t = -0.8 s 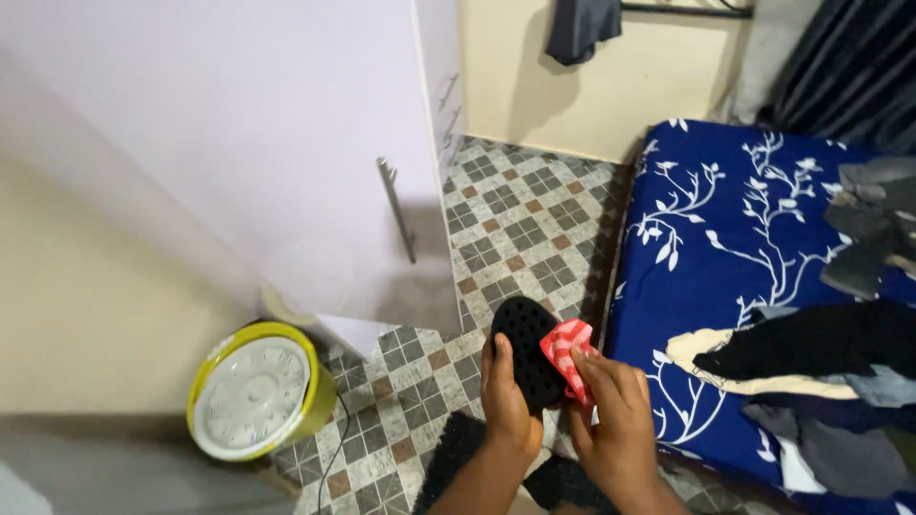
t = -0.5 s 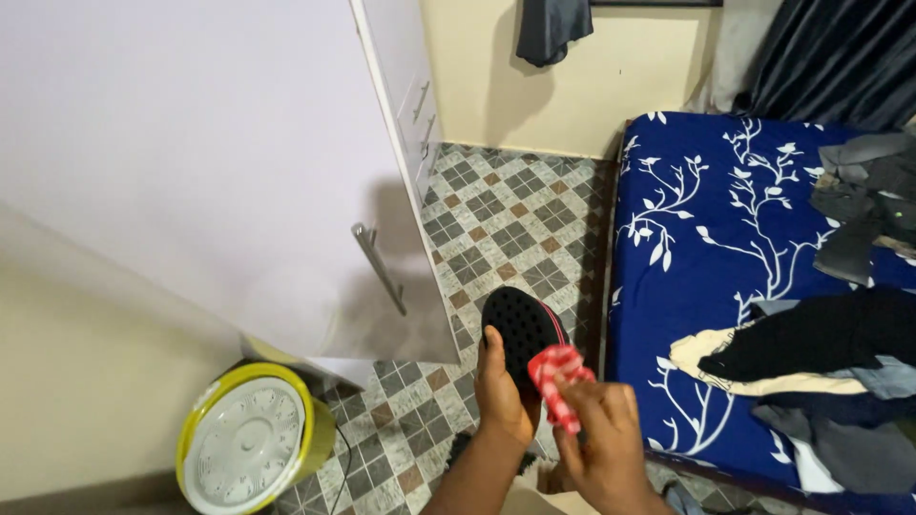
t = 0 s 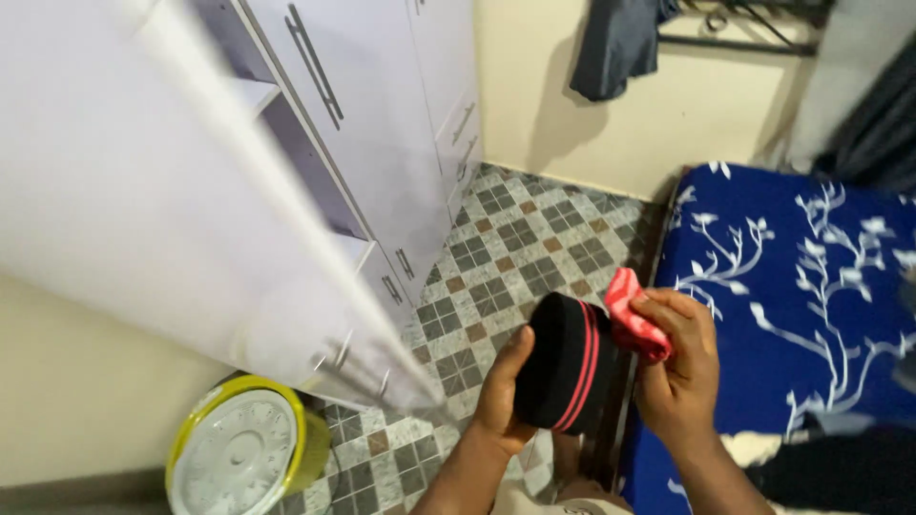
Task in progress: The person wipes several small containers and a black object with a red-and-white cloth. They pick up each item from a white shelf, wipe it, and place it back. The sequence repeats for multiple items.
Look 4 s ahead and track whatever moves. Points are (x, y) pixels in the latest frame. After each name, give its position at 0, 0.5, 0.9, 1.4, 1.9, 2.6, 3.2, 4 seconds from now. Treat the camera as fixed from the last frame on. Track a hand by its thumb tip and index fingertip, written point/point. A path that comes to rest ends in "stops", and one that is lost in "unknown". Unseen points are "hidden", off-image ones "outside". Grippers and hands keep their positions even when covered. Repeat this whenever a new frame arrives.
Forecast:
black oval sponge brush with red stripes: (564, 363) (632, 241) (592, 171) (476, 110) (395, 112) (78, 29) outside hidden
red-and-white cloth: (634, 315) (661, 193) (639, 191) (512, 117) (424, 95) (369, 137) (332, 184) (421, 229)
left hand: (523, 326)/(563, 321) (598, 214)/(621, 204) (564, 139)/(573, 130) (452, 92)/(438, 87) (417, 99)/(362, 114) (119, 44)/(26, 26) (36, 106)/outside (471, 213)/(454, 228)
right hand: (642, 334)/(636, 310) (656, 199)/(636, 183) (643, 167)/(621, 166) (512, 118)/(498, 107) (417, 95)/(407, 100) (362, 116)/(350, 136) (325, 167)/(320, 188) (411, 219)/(405, 243)

